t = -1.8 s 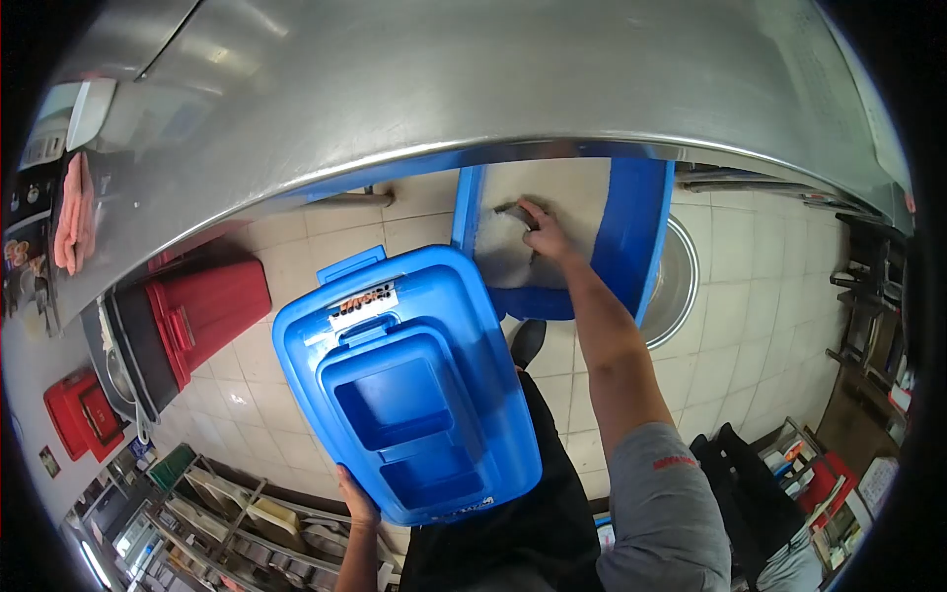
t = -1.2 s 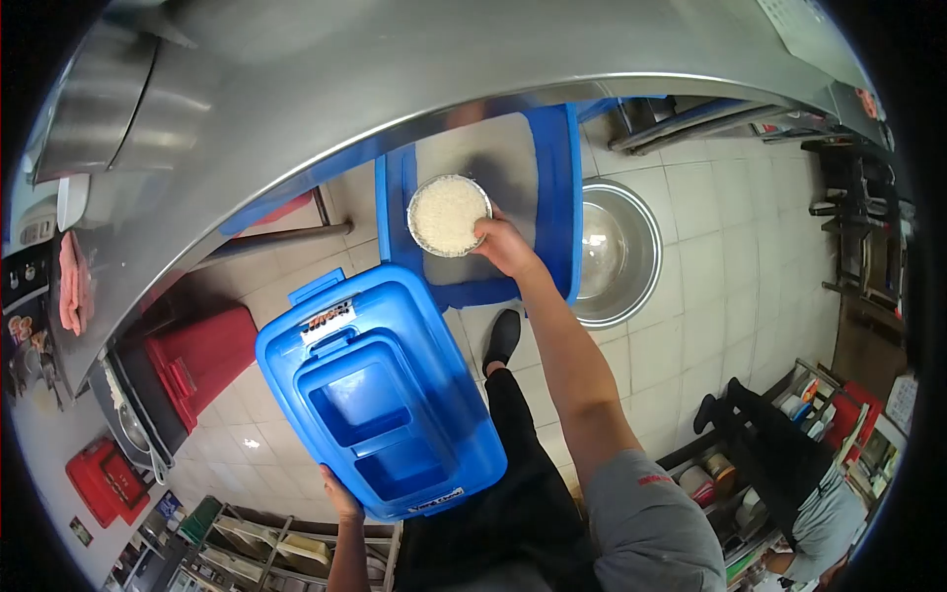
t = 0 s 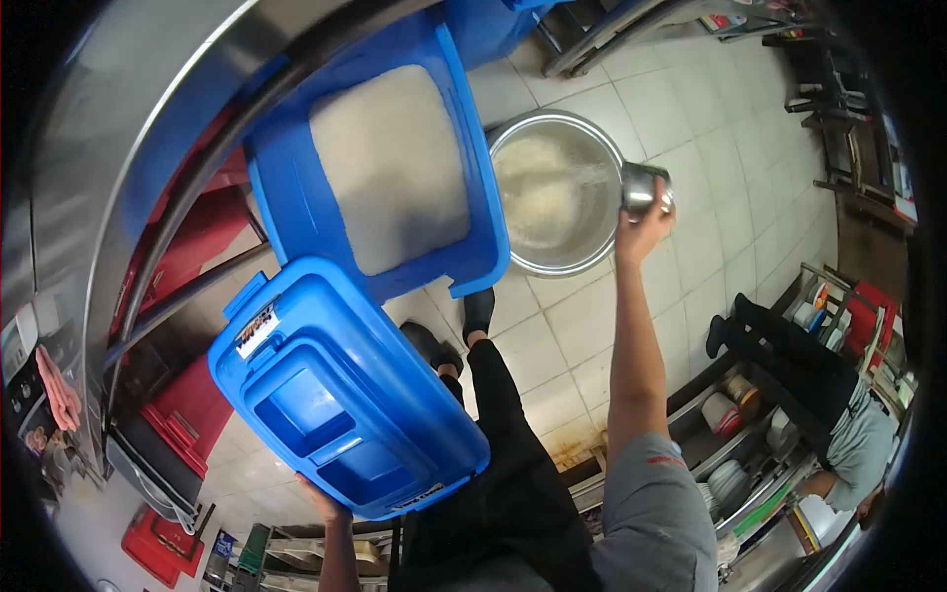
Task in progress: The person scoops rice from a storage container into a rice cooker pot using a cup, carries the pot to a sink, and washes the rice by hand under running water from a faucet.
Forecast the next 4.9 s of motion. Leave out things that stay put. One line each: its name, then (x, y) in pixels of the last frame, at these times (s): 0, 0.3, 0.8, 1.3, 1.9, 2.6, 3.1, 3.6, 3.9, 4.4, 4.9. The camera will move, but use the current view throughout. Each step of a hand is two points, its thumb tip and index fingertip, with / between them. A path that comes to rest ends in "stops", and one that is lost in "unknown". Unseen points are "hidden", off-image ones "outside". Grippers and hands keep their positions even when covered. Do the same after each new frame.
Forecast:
steel measuring cup: (644, 191) (593, 140) (382, 182) (361, 183) (641, 184) (371, 128) (388, 215) (414, 186) (642, 191) (664, 172) (390, 121)
right hand: (628, 212)/(661, 183) (621, 168)/(630, 120) (399, 194)/(370, 175) (389, 182)/(371, 167) (636, 219)/(648, 165) (410, 150)/(353, 121) (406, 210)/(387, 183) (453, 193)/(448, 192) (667, 216)/(664, 162) (649, 203)/(660, 159) (396, 143)/(360, 127)

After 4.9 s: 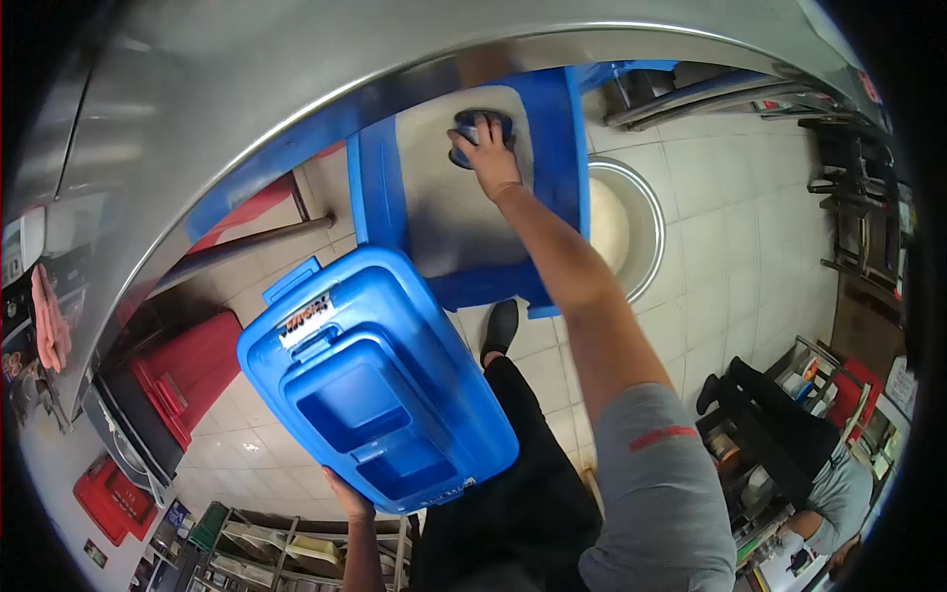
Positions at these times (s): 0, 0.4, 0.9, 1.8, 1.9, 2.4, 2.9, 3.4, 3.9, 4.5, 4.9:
blue plastic bin lid: (374, 380) (379, 381) (375, 380) (378, 378) (377, 375) (381, 381) (411, 305) (430, 225) (413, 210) (464, 211) (443, 122)
steel measuring cup: (479, 138) (465, 219) (598, 239) (548, 182) (480, 165) (463, 229) (617, 232) (700, 254) (631, 254) (600, 257) (600, 257)
left hand: (320, 469)/(333, 448) (326, 472)/(336, 451) (321, 470)/(333, 447) (319, 464)/(337, 442) (320, 463)/(336, 442) (320, 469)/(339, 445) (335, 419)/(363, 395) (367, 287)/(378, 276) (360, 213)/(354, 243) (423, 303)/(396, 301) (397, 149)/(375, 163)
right hand: (480, 160)/(449, 135) (483, 219)/(467, 200) (640, 276)/(645, 272) (574, 231)/(537, 194) (492, 189)/(453, 161) (482, 228)/(469, 207) (648, 265)/(638, 230) (703, 279)/(713, 250) (637, 260)/(652, 240) (590, 286)/(613, 249) (573, 131)/(582, 120)

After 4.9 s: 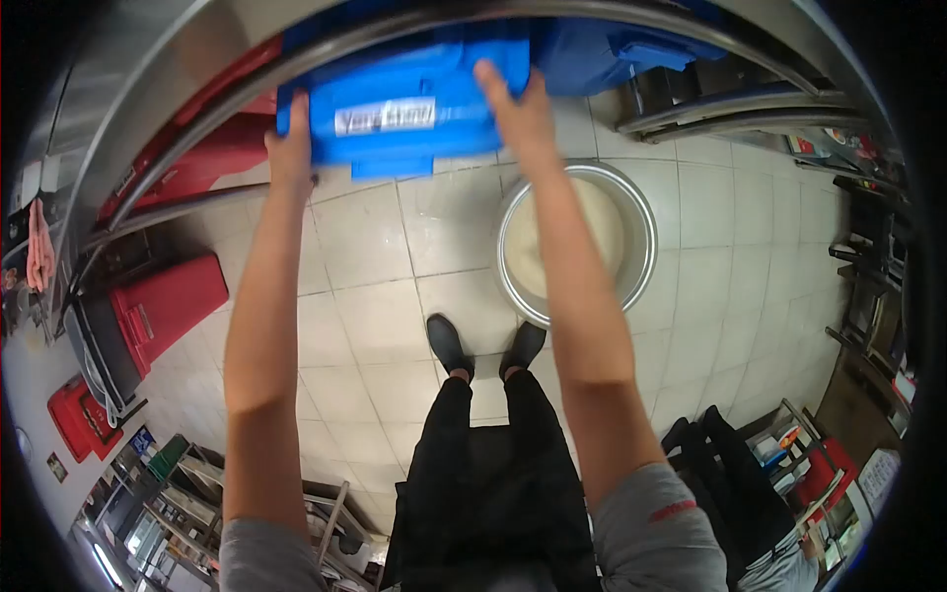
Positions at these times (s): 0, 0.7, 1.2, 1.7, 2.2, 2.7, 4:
blue plastic bin lid: (402, 81) (430, 70) (448, 64) (448, 64) hidden hidden hidden
blue rice storage bin: (407, 126) (436, 95) (436, 95) (436, 95) (436, 95) hidden hidden
steel measuring cup: (565, 256) (565, 256) (393, 491) (184, 582) (128, 528) (99, 489) (63, 427)
large rice cooker pot: (577, 244) (570, 246) (380, 494) outside (124, 541) (96, 498) (60, 433)
left hand: (300, 96)/(299, 111) (504, 239)/(490, 221) (309, 487)/(300, 478) (218, 591)/(222, 587) (172, 563)/(177, 562) (136, 522)/(142, 524) (82, 450)/(84, 450)
right hand: (489, 80)/(522, 78) (622, 290)/(640, 288) (531, 413)/(558, 411) (103, 508)/(124, 488) (82, 462)/(89, 445) (71, 443)/(73, 428) (48, 400)/(50, 391)

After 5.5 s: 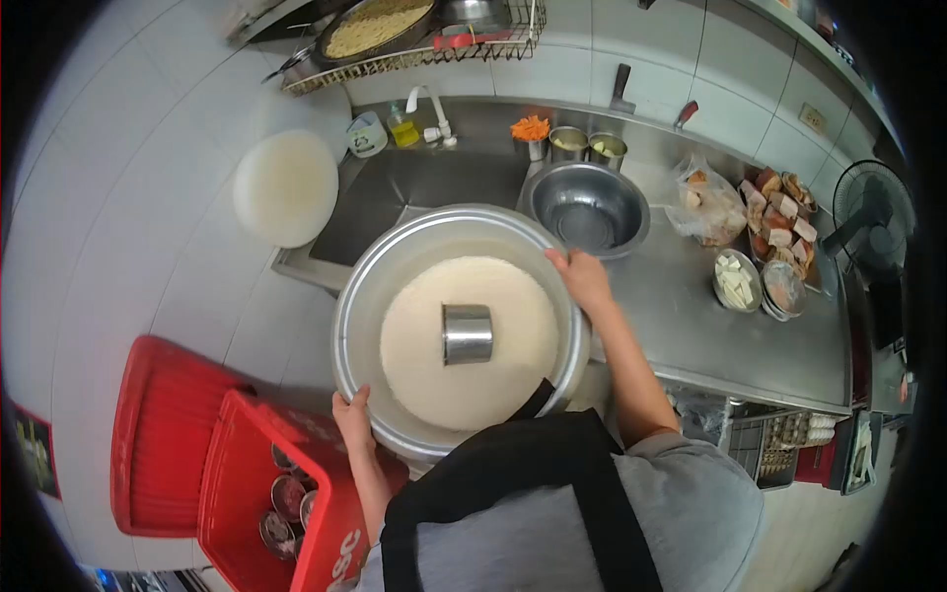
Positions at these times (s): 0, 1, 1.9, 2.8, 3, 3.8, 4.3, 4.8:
steel measuring cup: (466, 334) (387, 284) (389, 290) (383, 295) (383, 297) (385, 290) (423, 266) (477, 220)
large rice cooker pot: (460, 330) (389, 276) (387, 279) (387, 280) (387, 282) (387, 276) (419, 254) (465, 207)
steel mixing bowl: (586, 210) (609, 237) (659, 279) stops
steel cup of pale sliced vegetables: (567, 145) (567, 145) (565, 143) (617, 150) stops
steel cup of green vegetables: (605, 152) (605, 152) (604, 147) (658, 177) stops
steel cup of carrot strips: (530, 136) (530, 136) (530, 136) (530, 123) (533, 131) (572, 151) (653, 200) (653, 200)
left hand: (363, 388)/(358, 388) (305, 324)/(300, 313) (310, 340)/(303, 334) (314, 335)/(305, 330) (315, 336)/(307, 329) (314, 333)/(306, 327) (331, 301)/(325, 293) (381, 233)/(375, 228)
right hand: (549, 254)/(569, 270) (564, 273)/(569, 243) (569, 152)/(581, 145) (512, 136)/(509, 127) (510, 134)/(510, 129) (561, 159)/(556, 146) (569, 182)/(579, 169) (559, 187)/(568, 176)

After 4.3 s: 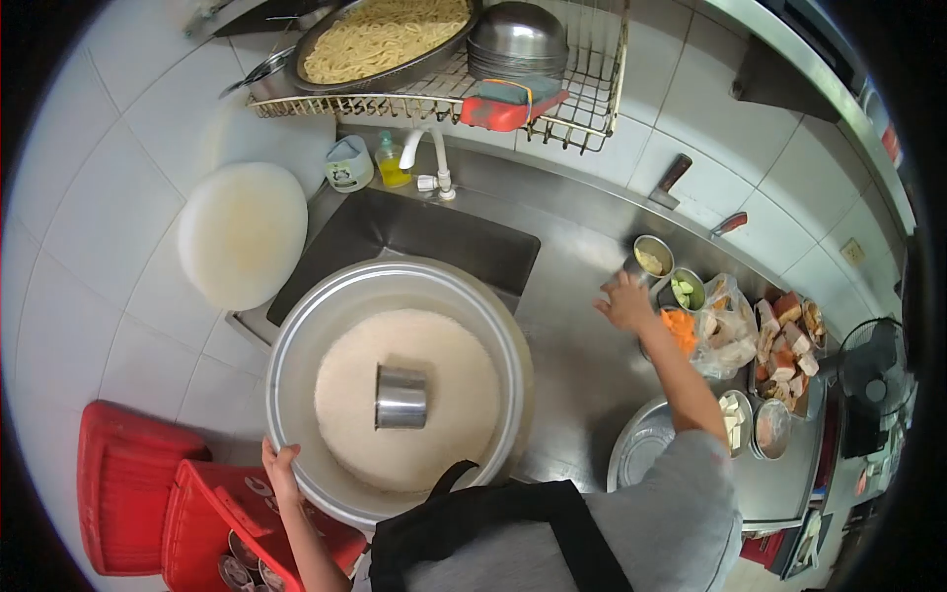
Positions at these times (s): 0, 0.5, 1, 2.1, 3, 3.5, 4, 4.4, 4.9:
steel measuring cup: (401, 397) (474, 355) (497, 271) (514, 253) stops
large rice cooker pot: (398, 391) (464, 353) (485, 264) (503, 251) (501, 249) (494, 245) (503, 255) (489, 249) (479, 241)
steel mixing bowl: (654, 451) (654, 451) (654, 451) (654, 451) (654, 451) (654, 451) (663, 462) (509, 432) (391, 323)
white swivel faucet: (428, 144) (428, 144) (428, 144) (434, 164) (450, 143) stops
left hand: (293, 449)/(285, 431) (353, 376)/(345, 357) (383, 243)/(389, 253) (421, 190)/(426, 175) (432, 169)/(448, 187) (401, 242)/(412, 245) stops
right hand: (593, 311)/(606, 289) (585, 337)/(597, 317) (594, 264)/(611, 254) (599, 246)/(615, 238) (605, 251)/(621, 242) (611, 248)/(627, 252) (630, 487)/(627, 481) (571, 489)/(568, 495) (422, 348)/(423, 354)

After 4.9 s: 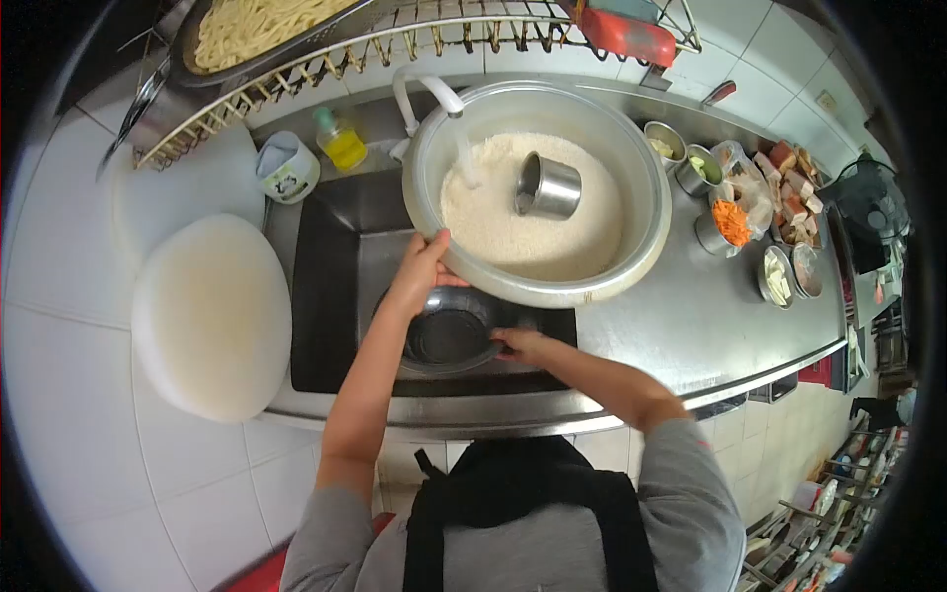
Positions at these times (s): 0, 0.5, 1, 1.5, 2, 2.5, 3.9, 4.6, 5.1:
steel measuring cup: (549, 186) (549, 186) (549, 186) (529, 206) (459, 258) (461, 287) (469, 231) (484, 205) (466, 218)
large rice cooker pot: (537, 192) (526, 191) (533, 192) (517, 207) (449, 259) (453, 281) (450, 289) stops
steel mixing bowl: (451, 326) (459, 314) (443, 304) (443, 304) hidden hidden hidden hidden hidden
left hand: (446, 227)/(450, 233) (446, 227)/(449, 236) (429, 206)/(434, 217) (406, 225)/(400, 222) (345, 276)/(344, 276) (368, 306)/(365, 318) (379, 328)/(364, 333) stops
right hand: (490, 332)/(489, 336) (477, 308)/(482, 314) (665, 224)/(668, 244) (632, 179)/(639, 182) (557, 225)/(564, 232) (534, 248)/(552, 253) (479, 230)/(491, 220) (486, 215)/(511, 197) (478, 221)/(494, 204)

